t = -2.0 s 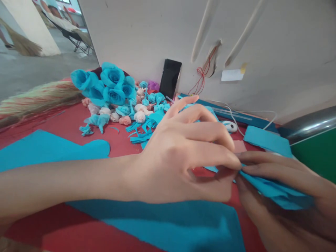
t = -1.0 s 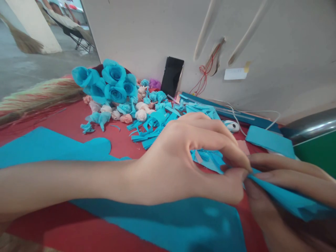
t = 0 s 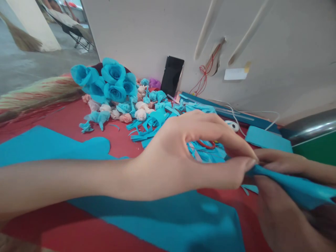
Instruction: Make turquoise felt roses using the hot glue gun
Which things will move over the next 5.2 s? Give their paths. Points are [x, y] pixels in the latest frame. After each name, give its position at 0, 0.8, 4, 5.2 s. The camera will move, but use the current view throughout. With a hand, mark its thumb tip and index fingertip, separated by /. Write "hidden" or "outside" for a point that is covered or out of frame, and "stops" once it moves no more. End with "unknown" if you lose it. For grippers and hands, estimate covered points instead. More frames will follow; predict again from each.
turquoise felt rose on a thin stem: [297, 189] [293, 193] [268, 168] [253, 153]
left hand: [250, 162]/[254, 175] [247, 154]/[244, 172] [239, 149]/[230, 163] [200, 133]/[203, 142]
right hand: [244, 174]/[252, 167] [237, 181]/[243, 166] [243, 171]/[245, 155] [255, 148]/[253, 141]

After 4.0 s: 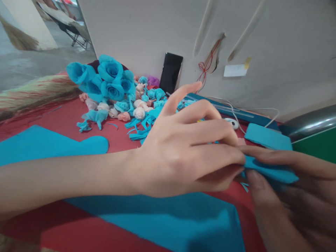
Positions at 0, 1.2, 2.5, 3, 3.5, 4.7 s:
turquoise felt rose on a thin stem: [272, 172] [255, 155] [274, 148] [271, 177] [267, 195] [287, 196]
left hand: [241, 151]/[231, 166] [199, 133]/[202, 142] [213, 145]/[199, 156] [238, 173]/[230, 173] [230, 164]/[230, 170] [260, 187]/[295, 170]
right hand: [244, 174]/[246, 156] [257, 150]/[255, 142] [245, 157]/[261, 128] [243, 175]/[278, 146] [244, 172]/[251, 168] [265, 170]/[271, 172]

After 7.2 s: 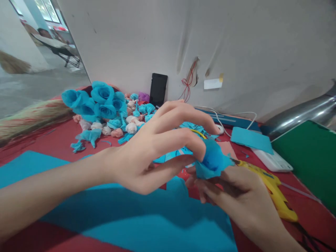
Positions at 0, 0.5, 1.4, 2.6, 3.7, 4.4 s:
turquoise felt rose on a thin stem: [212, 160] [228, 174] [223, 196] [209, 179] [206, 184] [206, 178]
left hand: [184, 156]/[200, 168] [204, 174]/[216, 166] [217, 197]/[235, 185] [203, 181]/[234, 175] [213, 181]/[234, 183] [215, 179]/[234, 181]
right hand: [197, 179]/[199, 195] [203, 176]/[196, 176] [200, 185]/[187, 180] [224, 175]/[220, 186] [226, 174]/[216, 176] [225, 173]/[217, 177]

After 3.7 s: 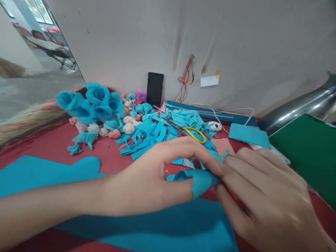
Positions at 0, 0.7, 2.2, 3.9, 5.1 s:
turquoise felt rose on a thin stem: [198, 182] [199, 177] [219, 186] hidden hidden
left hand: [205, 179]/[225, 180] [206, 177]/[225, 178] [209, 180]/[217, 171] unknown
right hand: [219, 171]/[210, 174] [217, 170]/[211, 174] [196, 175]/[183, 168] [220, 166]/[220, 178] unknown

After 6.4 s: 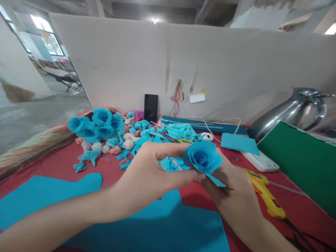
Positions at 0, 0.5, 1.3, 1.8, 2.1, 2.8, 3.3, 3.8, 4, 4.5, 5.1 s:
turquoise felt rose on a thin stem: [203, 158] [197, 150] [208, 150] [208, 152] [214, 156] [206, 153] [192, 170] [188, 182] [188, 184] [189, 184] [189, 178]
turquoise felt petal: [197, 151] [193, 153] [207, 158] [205, 161] [209, 167] [203, 163] [195, 181] [187, 188] [186, 191] [185, 194] [189, 197]
left hand: [204, 173]/[211, 158] [201, 164]/[214, 157] [209, 176]/[207, 170] [210, 178]/[218, 174] [210, 182]/[224, 177] [213, 186]/[203, 182] [211, 212]/[209, 194] [202, 218]/[224, 184] [197, 220]/[223, 185] [198, 207]/[215, 178] [192, 197]/[223, 160]
right hand: [196, 165]/[195, 180] [194, 167]/[194, 158] [201, 171]/[199, 175] [195, 176]/[192, 182] [193, 180]/[193, 172] [195, 176]/[196, 188] [197, 199]/[201, 211] [202, 208]/[208, 218] [203, 212]/[210, 217] [199, 208]/[209, 214] [203, 198]/[213, 205]

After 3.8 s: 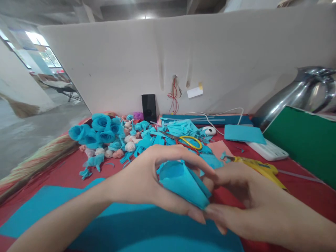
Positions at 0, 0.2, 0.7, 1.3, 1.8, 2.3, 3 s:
turquoise felt rose on a thin stem: [184, 182] [184, 185] [185, 185] [184, 178] [184, 189] [184, 204] [172, 191]
turquoise felt petal: [183, 189] [182, 192] [181, 195] [184, 200] [186, 203] [189, 213] [176, 197]
left hand: [199, 221]/[219, 183] [194, 223]/[218, 184] [194, 208]/[210, 176] [188, 199]/[216, 157] [194, 208]/[202, 197] [190, 205]/[197, 211] [184, 213]/[185, 197]
right hand: [201, 209]/[207, 219] [202, 213]/[210, 218] [198, 209]/[209, 215] [200, 199]/[211, 205] [200, 211]/[213, 219] [204, 211]/[212, 222] [185, 196]/[188, 205]

